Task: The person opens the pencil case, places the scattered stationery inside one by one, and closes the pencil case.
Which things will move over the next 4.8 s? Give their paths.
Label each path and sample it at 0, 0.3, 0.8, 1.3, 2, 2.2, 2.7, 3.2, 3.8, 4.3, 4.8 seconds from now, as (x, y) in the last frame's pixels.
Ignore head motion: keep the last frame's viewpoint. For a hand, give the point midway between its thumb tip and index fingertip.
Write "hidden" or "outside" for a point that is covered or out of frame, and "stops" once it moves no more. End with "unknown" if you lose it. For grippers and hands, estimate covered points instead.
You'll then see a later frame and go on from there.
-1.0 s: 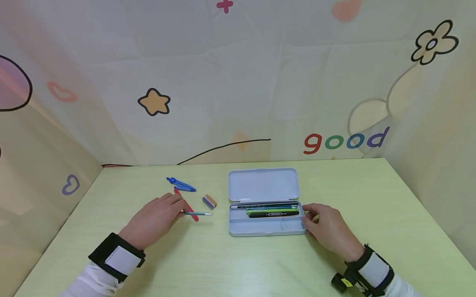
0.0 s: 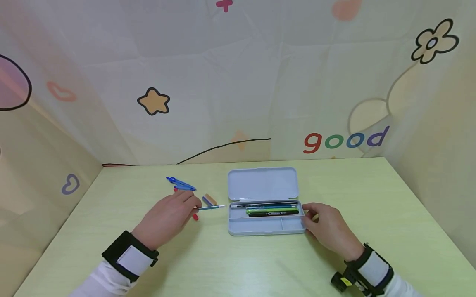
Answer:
teal pencil with white end: (204, 208) (209, 207) (216, 206) (228, 204) (243, 203) (246, 203) (254, 202) (260, 201) (266, 201) (271, 201) (275, 202)
left hand: (202, 207) (207, 206) (216, 204) (225, 203) (237, 202) (240, 202) (247, 201) (254, 199) (259, 199) (265, 201) (269, 199)

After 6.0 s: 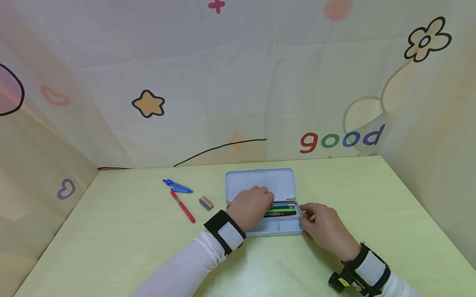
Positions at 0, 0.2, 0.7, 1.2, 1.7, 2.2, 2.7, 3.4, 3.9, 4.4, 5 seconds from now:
teal pencil with white end: (275, 205) (275, 206) (273, 206) (266, 207) stops
left hand: (269, 201) (269, 201) (268, 202) (265, 201) (253, 200) (231, 199) (202, 196) (190, 200) (188, 204) (187, 207) (190, 208)

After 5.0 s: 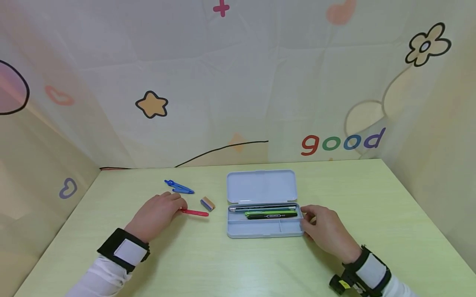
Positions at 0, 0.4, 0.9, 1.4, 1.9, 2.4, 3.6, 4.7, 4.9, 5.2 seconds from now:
red pen: (187, 211) (191, 211) (197, 210) (206, 209) (216, 208) (228, 207) (256, 204) (269, 210) (271, 212) (272, 213)
left hand: (191, 208) (194, 209) (199, 208) (208, 208) (218, 208) (227, 206) (250, 203) (266, 208) (267, 209) (269, 210)

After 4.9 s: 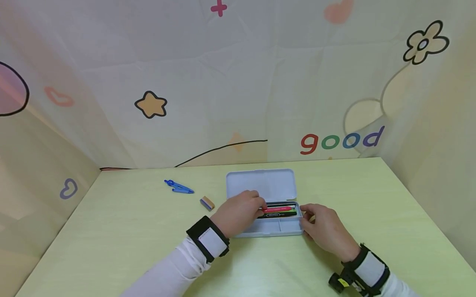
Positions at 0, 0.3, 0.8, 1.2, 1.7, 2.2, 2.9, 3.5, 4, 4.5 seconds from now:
left hand: (266, 208) (268, 209) (271, 211) (272, 213) (271, 213) (271, 212) (270, 211) (267, 209) (256, 203) (236, 197)

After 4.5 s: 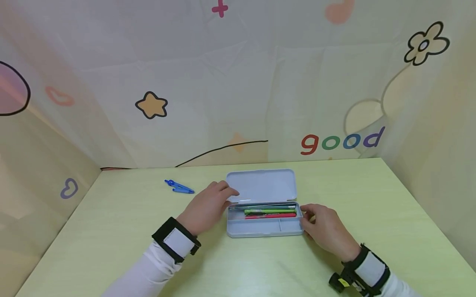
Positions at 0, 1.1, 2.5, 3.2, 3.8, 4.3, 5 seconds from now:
tan and blue eraser: hidden (209, 205) (210, 206) (218, 208) (233, 210) (252, 215) (272, 215)
left hand: (237, 197) (214, 200) (217, 204) (223, 207) (237, 211) (254, 214) (274, 215)

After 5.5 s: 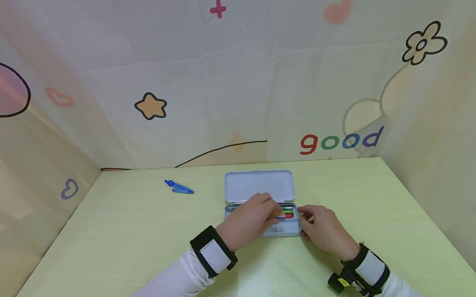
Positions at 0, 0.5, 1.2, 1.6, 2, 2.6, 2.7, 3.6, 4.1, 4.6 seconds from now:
tan and blue eraser: (280, 214) (284, 215) (289, 216) (290, 218) (292, 222) (292, 223) stops
left hand: (280, 214) (284, 215) (288, 216) (290, 216) (290, 218) stops

